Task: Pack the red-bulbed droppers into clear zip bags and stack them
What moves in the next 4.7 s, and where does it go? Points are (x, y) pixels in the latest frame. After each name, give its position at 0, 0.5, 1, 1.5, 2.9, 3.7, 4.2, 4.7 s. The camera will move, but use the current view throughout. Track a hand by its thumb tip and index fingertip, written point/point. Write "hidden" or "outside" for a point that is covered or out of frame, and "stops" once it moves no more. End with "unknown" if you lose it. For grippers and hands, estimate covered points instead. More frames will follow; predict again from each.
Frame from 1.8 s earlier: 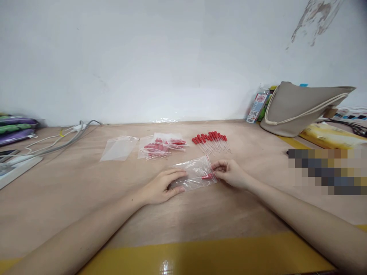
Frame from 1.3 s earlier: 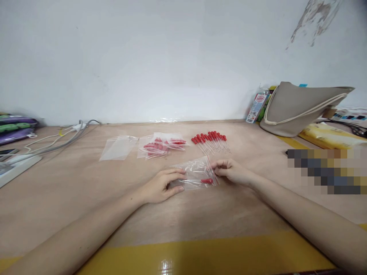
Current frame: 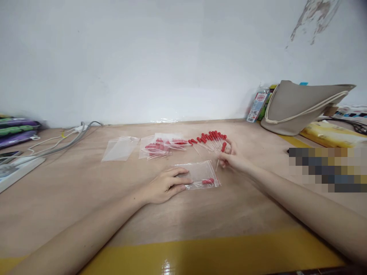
red-bulbed dropper: (221, 156) (211, 168) (212, 174) (197, 180) stops
red-bulbed dropper: hidden hidden hidden hidden (217, 148) (212, 170) (196, 176) (196, 176)
left hand: (185, 187)/(194, 182) (186, 189)/(192, 173) (187, 190)/(192, 173) (186, 189)/(193, 175) (186, 191)/(194, 178) (186, 190)/(193, 171) (185, 190)/(192, 172) (185, 189)/(185, 181)
right hand: (216, 155)/(221, 140) (216, 167)/(218, 164) (215, 175)/(214, 172) (212, 176)/(212, 172) (214, 146)/(221, 132) (219, 172)/(219, 169) (209, 173)/(207, 177) (197, 145)/(196, 143)

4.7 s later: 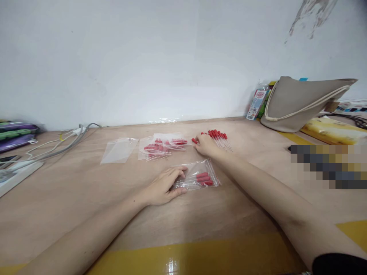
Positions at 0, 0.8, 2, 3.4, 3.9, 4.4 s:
red-bulbed dropper: (198, 144) (222, 154) (195, 173) stops
red-bulbed dropper: hidden hidden hidden (207, 164) (194, 169) (194, 169)
left hand: (185, 190)/(185, 182) (186, 190)/(192, 176) (186, 189)/(191, 174) (186, 190)/(189, 167) stops
right hand: (196, 145)/(196, 143) (221, 153)/(227, 146) (209, 146)/(208, 146) (211, 163)/(214, 160) (203, 164)/(207, 164) (205, 162)/(204, 162)

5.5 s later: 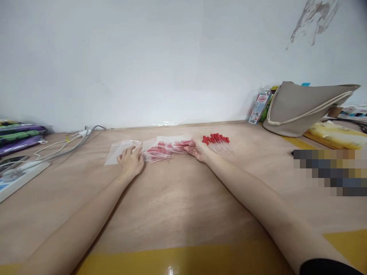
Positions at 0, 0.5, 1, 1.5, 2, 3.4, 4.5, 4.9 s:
clear zip bag: (125, 150) (134, 149) (198, 182) (201, 192) (197, 183) (198, 180) (203, 178) (205, 179)
red-bulbed dropper: hidden hidden hidden hidden (226, 160) (209, 174) (203, 184) (203, 184)
left hand: (142, 153)/(142, 148) (133, 147)/(136, 148) (180, 168)/(184, 168) (191, 201)/(199, 188) (191, 196)/(199, 183) (191, 191)/(198, 172) (187, 188)/(195, 178) (188, 190)/(195, 179)
right hand: (191, 140)/(189, 142) (205, 162)/(209, 164) (214, 147)/(212, 147) (208, 145)/(211, 146) (221, 159)/(229, 145) (212, 177)/(210, 175) (217, 153)/(216, 153) (206, 143)/(210, 142)

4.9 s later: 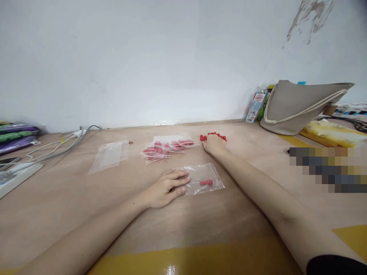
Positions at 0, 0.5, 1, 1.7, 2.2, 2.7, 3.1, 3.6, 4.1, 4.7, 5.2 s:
red-bulbed dropper: hidden (205, 138) (218, 162) (200, 178) (199, 182) stops
red-bulbed dropper: hidden hidden (205, 144) (205, 144) (205, 142) (211, 145) (220, 160) (204, 177) (197, 178) stops
right hand: (203, 142)/(207, 141) (207, 139)/(207, 137) (219, 157)/(225, 154) (210, 178)/(209, 179) (206, 145)/(204, 143) (210, 141)/(210, 132) (220, 159)/(226, 151) (216, 172)/(217, 170) (217, 165)/(215, 163) (213, 139)/(214, 139) (224, 144)/(230, 139)

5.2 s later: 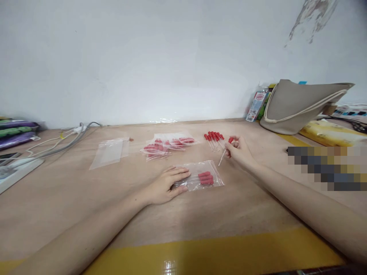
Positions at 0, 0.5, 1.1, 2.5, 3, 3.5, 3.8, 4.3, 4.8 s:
clear zip bag: (200, 175) (200, 174) (199, 174) (198, 174) (197, 173) (199, 174) (201, 172) (199, 134) (188, 140)
red-bulbed dropper: (226, 150) (209, 166) (196, 171) (196, 171) (196, 171) (196, 171) hidden hidden hidden
red-bulbed dropper: (236, 144) (245, 146) hidden (199, 168) (195, 168) (195, 168) hidden hidden hidden
right hand: (224, 142)/(230, 138) (214, 165)/(215, 163) (246, 143)/(253, 139) (206, 165)/(208, 163) (205, 165)/(206, 164) (206, 161)/(207, 165) (209, 162)/(206, 162) (206, 131)/(207, 129) (197, 144)/(196, 153)

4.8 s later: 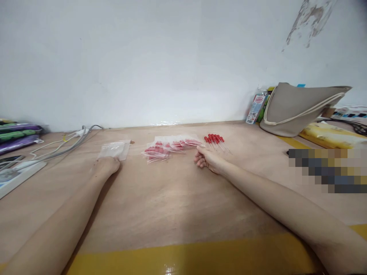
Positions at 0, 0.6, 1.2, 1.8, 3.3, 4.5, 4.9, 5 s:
clear zip bag: (111, 154) (196, 171) (199, 177) (198, 178) (195, 175) (199, 173) stops
red-bulbed dropper: hidden hidden (219, 137) (226, 158) (200, 176) (198, 179) stops
left hand: (122, 154)/(116, 158) (179, 178)/(189, 169) (185, 188)/(192, 178) (185, 189)/(192, 178) (185, 188)/(190, 172) (184, 185)/(189, 175) stops
right hand: (197, 146)/(197, 155) (222, 143)/(223, 143) (217, 139)/(220, 134) (221, 157)/(230, 147) (205, 175)/(205, 175) unknown

